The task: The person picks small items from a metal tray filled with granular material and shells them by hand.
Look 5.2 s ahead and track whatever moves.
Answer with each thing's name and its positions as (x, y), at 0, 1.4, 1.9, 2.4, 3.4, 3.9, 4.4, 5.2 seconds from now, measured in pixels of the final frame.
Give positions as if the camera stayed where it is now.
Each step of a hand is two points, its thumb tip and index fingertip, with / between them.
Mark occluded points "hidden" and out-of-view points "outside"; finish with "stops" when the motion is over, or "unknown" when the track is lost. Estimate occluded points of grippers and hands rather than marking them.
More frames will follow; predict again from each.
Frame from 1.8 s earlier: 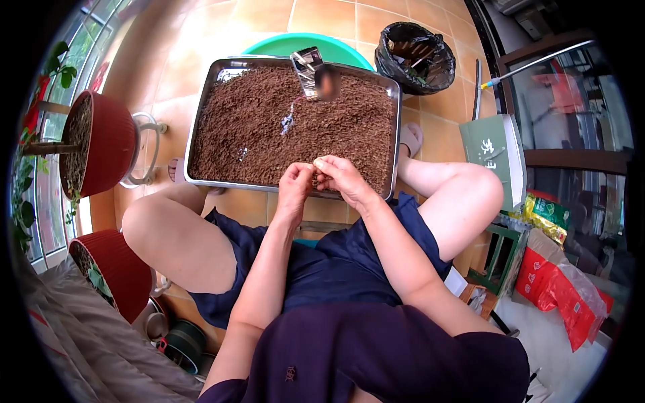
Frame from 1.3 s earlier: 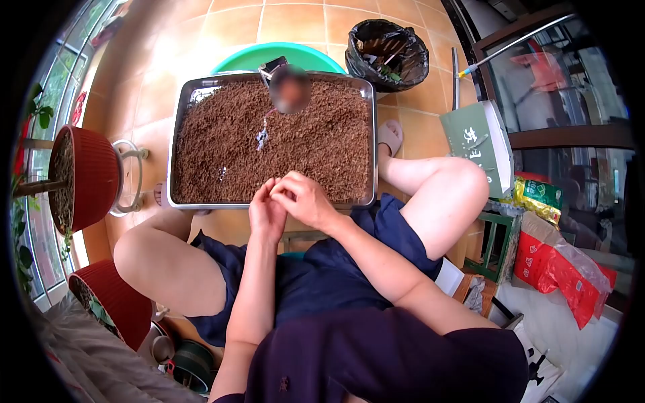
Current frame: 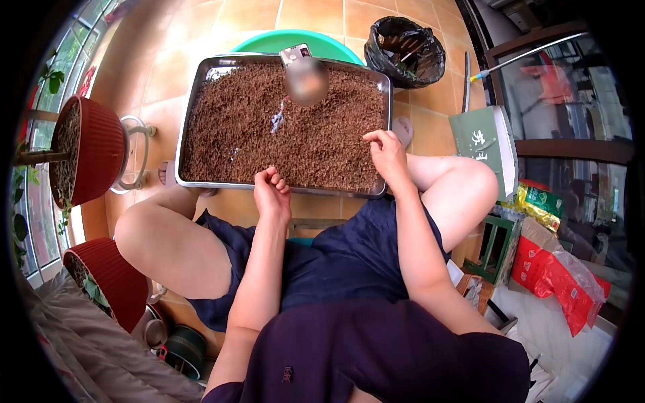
left hand: (266, 170)/(273, 169) (274, 169)/(279, 163) (276, 168)/(281, 163) (280, 167)/(284, 162) (275, 165)/(280, 161) (272, 170)/(280, 170) (273, 172)/(277, 177) (294, 166)/(305, 166)
right hand: (374, 143)/(368, 140) (351, 176)/(350, 174) (354, 175)/(354, 174) (351, 170)/(353, 172) (337, 155)/(340, 156) (345, 157)/(346, 157) (333, 160)/(334, 156) (340, 153)/(333, 153)

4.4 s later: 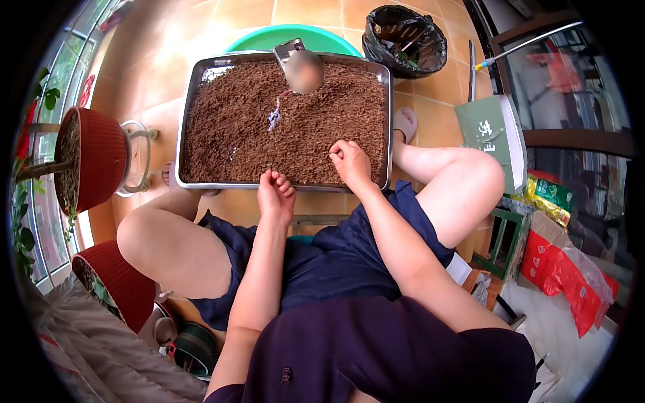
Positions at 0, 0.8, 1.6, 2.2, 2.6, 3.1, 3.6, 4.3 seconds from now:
small brown seed: (332, 153) (328, 150) (306, 162) hidden hidden hidden hidden hidden
small brown seed: hidden hidden hidden hidden hidden hidden (293, 149) (317, 145)
left hand: (270, 170)/(274, 176) (290, 164)/(301, 164) (295, 164)/(300, 164) (266, 160)/(268, 157) (252, 171)/(255, 169) (241, 179)/(249, 185) (242, 176)/(250, 184) (294, 165)/(300, 166)
right hand: (332, 155)/(333, 151) (336, 149)/(330, 149) (318, 158)/(314, 156) (334, 151)/(330, 134) (339, 146)/(338, 143) (285, 164)/(284, 149) (295, 151)/(298, 149) (322, 148)/(321, 147)

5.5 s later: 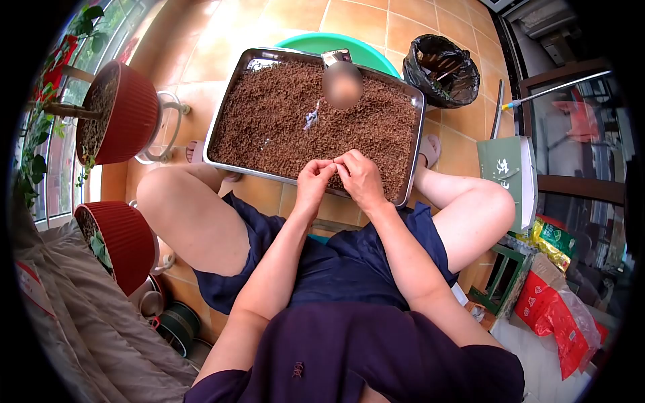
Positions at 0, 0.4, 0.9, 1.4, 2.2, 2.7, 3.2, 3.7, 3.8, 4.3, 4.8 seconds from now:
small brown seed: hidden hidden hidden hidden (347, 132) (367, 144) (328, 166) hidden hidden hidden hidden
small brown seed: hidden hidden hidden hidden hidden hidden hidden (347, 133) (354, 134) (361, 143) (323, 171)
left hand: (333, 163)/(333, 163) (330, 164)/(327, 166) (340, 175)/(333, 176) (340, 170)/(339, 172) (291, 154)/(298, 161) (300, 147)/(304, 152) (312, 164)/(324, 159) (299, 163)/(310, 160) (301, 162)/(311, 159) (327, 163)/(335, 164) (291, 166)/(298, 163)
right hand: (338, 166)/(341, 164) (338, 167)/(340, 163) (342, 168)/(341, 171) (345, 164)/(348, 168) (349, 132)/(352, 132) (371, 141)/(371, 143) (335, 167)/(334, 166) (349, 133)/(354, 134) (355, 133)/(355, 137) (363, 143)/(361, 150) (328, 173)/(327, 172)

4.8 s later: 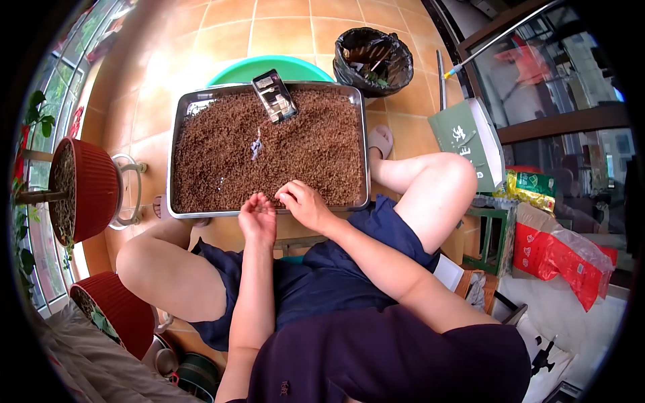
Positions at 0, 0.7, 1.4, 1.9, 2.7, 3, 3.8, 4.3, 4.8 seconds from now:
small brown seed: hidden hidden hidden (337, 172) (290, 185) (286, 190) (281, 190) (268, 198) (277, 192)
left hand: (248, 198)/(254, 195) (245, 191)/(246, 182) (243, 195)/(250, 191) (251, 194)/(259, 190) (285, 187)/(289, 189) (278, 187)/(282, 194) (272, 187)/(276, 187) (259, 191)/(264, 193) (277, 190)/(275, 199)
right hand: (282, 197)/(282, 196) (338, 150)/(337, 147) (345, 170)/(346, 173) (337, 171)/(342, 172) (291, 185)/(293, 184) (288, 192)/(290, 191) (283, 195)/(286, 194) (271, 205)/(275, 203) (282, 189)/(282, 191)

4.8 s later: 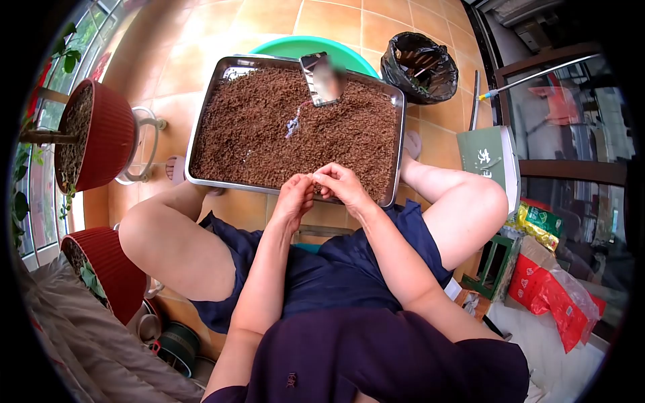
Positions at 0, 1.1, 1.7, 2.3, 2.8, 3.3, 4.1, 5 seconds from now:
small brown seed: hidden hidden hidden hidden hidden hidden (348, 148) (305, 169)
left hand: (311, 175)/(308, 183) (286, 172)/(285, 168) (270, 172)/(274, 168) (274, 176)/(279, 173) (271, 180)/(279, 177) (272, 178)/(278, 179) (289, 177)/(297, 177) (303, 169)/(308, 172)
right hand: (317, 174)/(316, 177) (337, 173)/(339, 172) (333, 173)/(333, 171) (326, 170)/(328, 172) (305, 163)/(307, 162) (319, 148)/(322, 148) (346, 150)/(346, 154) (309, 174)/(311, 171)

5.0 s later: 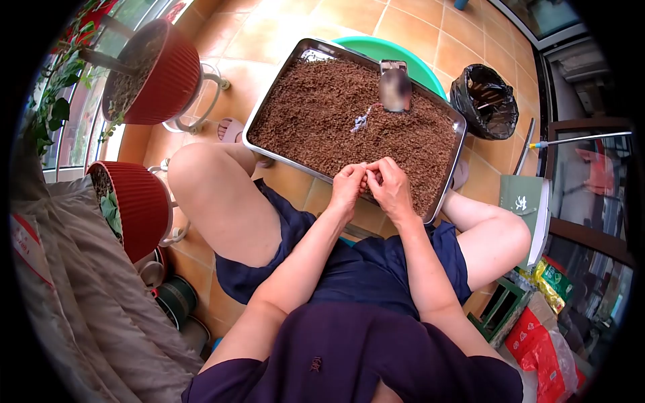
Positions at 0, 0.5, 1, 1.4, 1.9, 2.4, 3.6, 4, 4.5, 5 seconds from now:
small brown seed: (367, 166) (380, 161) (380, 172) (380, 172) (396, 163) (371, 173) hidden hidden hidden hidden
left hand: (363, 165)/(367, 170) (369, 163)/(374, 166) (381, 177)/(378, 181) (382, 177)/(382, 181) (382, 174)/(383, 177) (367, 170)/(378, 176) (331, 162)/(338, 169) stops
right hand: (370, 172)/(373, 169) (387, 164)/(384, 159) (383, 171)/(382, 172) (383, 170)/(381, 172) (402, 166)/(399, 163) (378, 182)/(379, 180) (382, 177)/(382, 174) (385, 165)/(387, 165) (383, 179)/(386, 175) (410, 164)/(409, 165)

